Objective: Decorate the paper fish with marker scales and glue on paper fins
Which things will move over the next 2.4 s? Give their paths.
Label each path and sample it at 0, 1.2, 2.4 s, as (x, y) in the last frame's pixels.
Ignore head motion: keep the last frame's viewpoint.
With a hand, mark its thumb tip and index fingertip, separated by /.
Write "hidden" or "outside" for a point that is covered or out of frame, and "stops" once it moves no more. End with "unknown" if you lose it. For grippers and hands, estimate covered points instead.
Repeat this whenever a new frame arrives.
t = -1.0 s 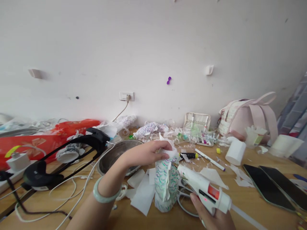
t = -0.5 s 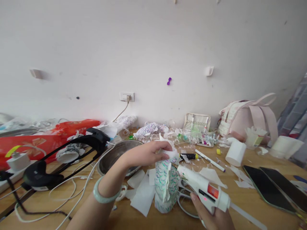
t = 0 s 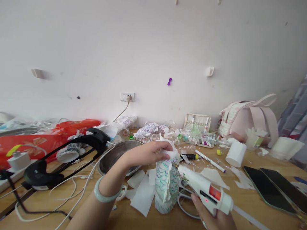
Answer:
right hand: (193, 198)/(195, 190) (193, 198)/(194, 191) (197, 191)/(201, 200)

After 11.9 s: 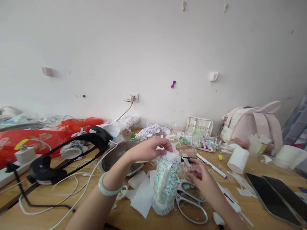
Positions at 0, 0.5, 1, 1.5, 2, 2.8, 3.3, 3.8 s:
paper fish with green scales: (166, 183) (168, 184) (167, 189) (164, 197) (161, 198) (162, 192) stops
left hand: (165, 152)/(171, 154) (166, 155)/(172, 156) (170, 162)/(170, 166) (182, 190)/(168, 178) (174, 192)/(167, 186) (176, 173)/(169, 170) (174, 183)/(172, 174) (176, 174)/(167, 173)
right hand: (188, 173)/(189, 162) (199, 171)/(199, 167) (189, 167)/(188, 169) (183, 176)/(180, 177) (193, 165)/(190, 172) (175, 187)/(178, 188) (189, 180)/(185, 183) (168, 197)/(173, 174)

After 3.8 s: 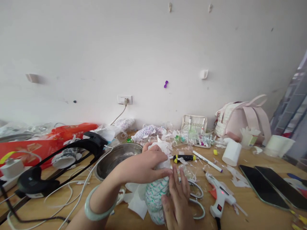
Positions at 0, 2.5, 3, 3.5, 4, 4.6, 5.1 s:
paper fish with green scales: (157, 193) (156, 173) stops
black smartphone: (281, 187) (205, 187) (200, 202) (192, 204) (193, 205) (193, 208) (194, 209)
left hand: (170, 172)/(161, 172) (200, 178)/(210, 177) (188, 182)/(212, 192) (183, 181)/(205, 198) (184, 182)/(204, 198) (191, 211)/(196, 192) (190, 206)/(194, 193)
right hand: (164, 196)/(168, 173) (197, 191)/(212, 174) (210, 208)/(211, 187) (203, 217)/(205, 188) (201, 219)/(204, 189) (205, 216)/(205, 189) (205, 217)/(205, 191)

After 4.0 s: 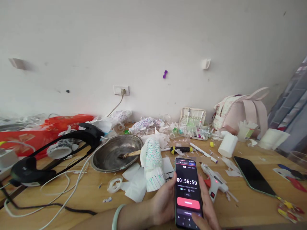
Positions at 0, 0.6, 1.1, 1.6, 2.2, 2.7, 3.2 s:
left hand: (180, 172)/(200, 187) (186, 199)/(191, 181) (185, 194)/(189, 182) (182, 179)/(196, 191) (185, 206)/(191, 181) (184, 204)/(188, 179) (186, 205)/(191, 183)
right hand: (195, 205)/(200, 178) (199, 203)/(201, 179) (199, 204)/(201, 180) (199, 204)/(201, 181) (195, 203)/(201, 180) (184, 217)/(198, 185) (183, 218)/(197, 184)

